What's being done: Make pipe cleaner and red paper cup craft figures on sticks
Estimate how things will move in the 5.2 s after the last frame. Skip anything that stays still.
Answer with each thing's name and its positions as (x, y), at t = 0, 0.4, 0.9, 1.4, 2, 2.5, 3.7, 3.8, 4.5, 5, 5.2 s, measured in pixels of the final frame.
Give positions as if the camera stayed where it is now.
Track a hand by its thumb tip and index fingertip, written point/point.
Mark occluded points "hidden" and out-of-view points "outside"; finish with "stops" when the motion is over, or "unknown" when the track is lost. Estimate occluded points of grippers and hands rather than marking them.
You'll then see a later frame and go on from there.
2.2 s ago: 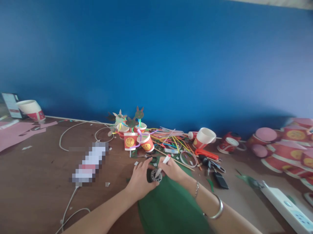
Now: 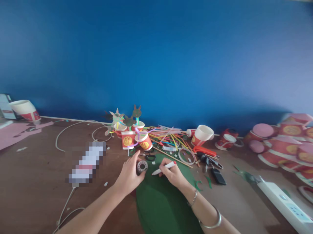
small tape roll: (142, 166) (142, 167) (142, 167) (142, 167) (143, 168) (145, 174) (146, 173) (146, 173) (146, 172) (145, 173) (142, 174)
white marker with red end: (164, 168) (164, 168) (164, 167) (164, 167) (168, 163) (167, 164) (158, 169) (158, 169) (152, 163) (143, 162) (141, 164)
left hand: (142, 170)/(141, 151) (142, 170)/(141, 151) (142, 170)/(141, 151) (142, 170)/(141, 151) (143, 173)/(143, 152) (145, 179)/(147, 156) (146, 179)/(147, 156) (146, 179)/(147, 156) (146, 180)/(147, 156) (147, 180)/(147, 160) (147, 181)/(147, 158)
right hand: (160, 166)/(162, 171) (159, 166)/(162, 171) (160, 166)/(162, 170) (160, 165)/(162, 169) (165, 160)/(166, 165) (165, 161)/(166, 165) (152, 167)/(155, 172) (152, 167)/(155, 172) (150, 165)/(152, 169) (145, 167)/(144, 171) (144, 169)/(144, 172)

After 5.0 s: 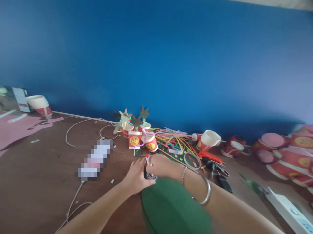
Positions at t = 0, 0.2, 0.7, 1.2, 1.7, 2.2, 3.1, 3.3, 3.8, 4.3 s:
small tape roll: (150, 174) (148, 175) (149, 173) (149, 174) (151, 173) (151, 174) (165, 158) stops
white marker with red end: (149, 162) (146, 164) (154, 184) (160, 174) (157, 164) (183, 158) (184, 161) (184, 161) (181, 161) (175, 161)
left hand: (152, 181)/(152, 162) (152, 182)/(153, 160) (149, 180)/(152, 158) (155, 181)/(151, 158) (152, 182)/(150, 158) (150, 180)/(152, 158) (156, 162)/(165, 151) (150, 160)/(158, 152) (153, 162)/(159, 162) (155, 160)/(161, 161)
right hand: (150, 168)/(150, 171) (150, 170)/(149, 173) (152, 181)/(153, 181) (156, 172)/(156, 177) (153, 166)/(156, 169) (178, 154)/(174, 152) (179, 158)/(177, 154) (178, 158)/(177, 154) (175, 159)/(176, 154) (174, 166)/(173, 155)

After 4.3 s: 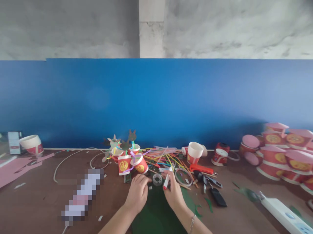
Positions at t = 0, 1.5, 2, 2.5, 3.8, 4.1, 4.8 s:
white marker with red end: (167, 181) (166, 163) (160, 160) (158, 177) hidden hidden (161, 175)
left hand: (145, 183)/(152, 183) (146, 183)/(152, 183) (148, 181)/(150, 175) (150, 180)/(153, 176) (139, 175)/(143, 172) (141, 175)/(145, 173) (152, 184)/(155, 186)
right hand: (166, 187)/(163, 174) (166, 166)/(166, 169) (158, 165)/(158, 164) (161, 178)/(159, 179) (162, 168)/(156, 166) (163, 167)/(158, 166) (153, 174)/(156, 180)

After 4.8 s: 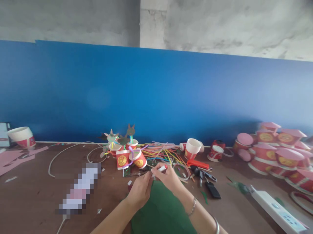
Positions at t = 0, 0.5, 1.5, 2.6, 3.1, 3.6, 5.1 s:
white marker with red end: (160, 170) (165, 168) (173, 172) (180, 181) (182, 181) (170, 184) (170, 183)
left hand: (151, 178)/(154, 180) (136, 166)/(142, 169) (159, 190)/(157, 198) (159, 209)/(163, 191) (150, 193)/(156, 186) (151, 193)/(156, 189) (150, 190)/(156, 189)
right hand: (153, 169)/(156, 174) (164, 164)/(160, 167) (171, 167)/(167, 170) (171, 175)/(168, 171) (172, 172)/(170, 180) (163, 180)/(169, 186) (162, 180)/(167, 185)

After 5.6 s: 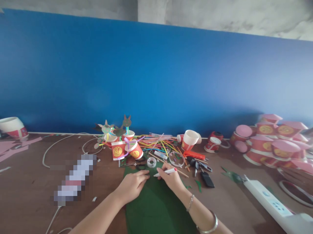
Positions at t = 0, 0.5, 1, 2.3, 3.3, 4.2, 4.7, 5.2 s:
right hand: (158, 168)/(163, 174) (158, 168)/(164, 174) (160, 169)/(165, 175) (162, 173)/(165, 176) (162, 173)/(167, 176) (161, 167)/(167, 173) stops

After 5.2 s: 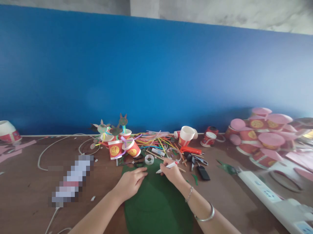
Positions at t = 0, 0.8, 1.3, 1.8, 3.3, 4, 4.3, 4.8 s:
right hand: (161, 165)/(165, 169) (163, 168)/(166, 170) (162, 170)/(166, 171) (161, 170)/(165, 171) (162, 169)/(165, 171) (157, 170)/(162, 174) stops

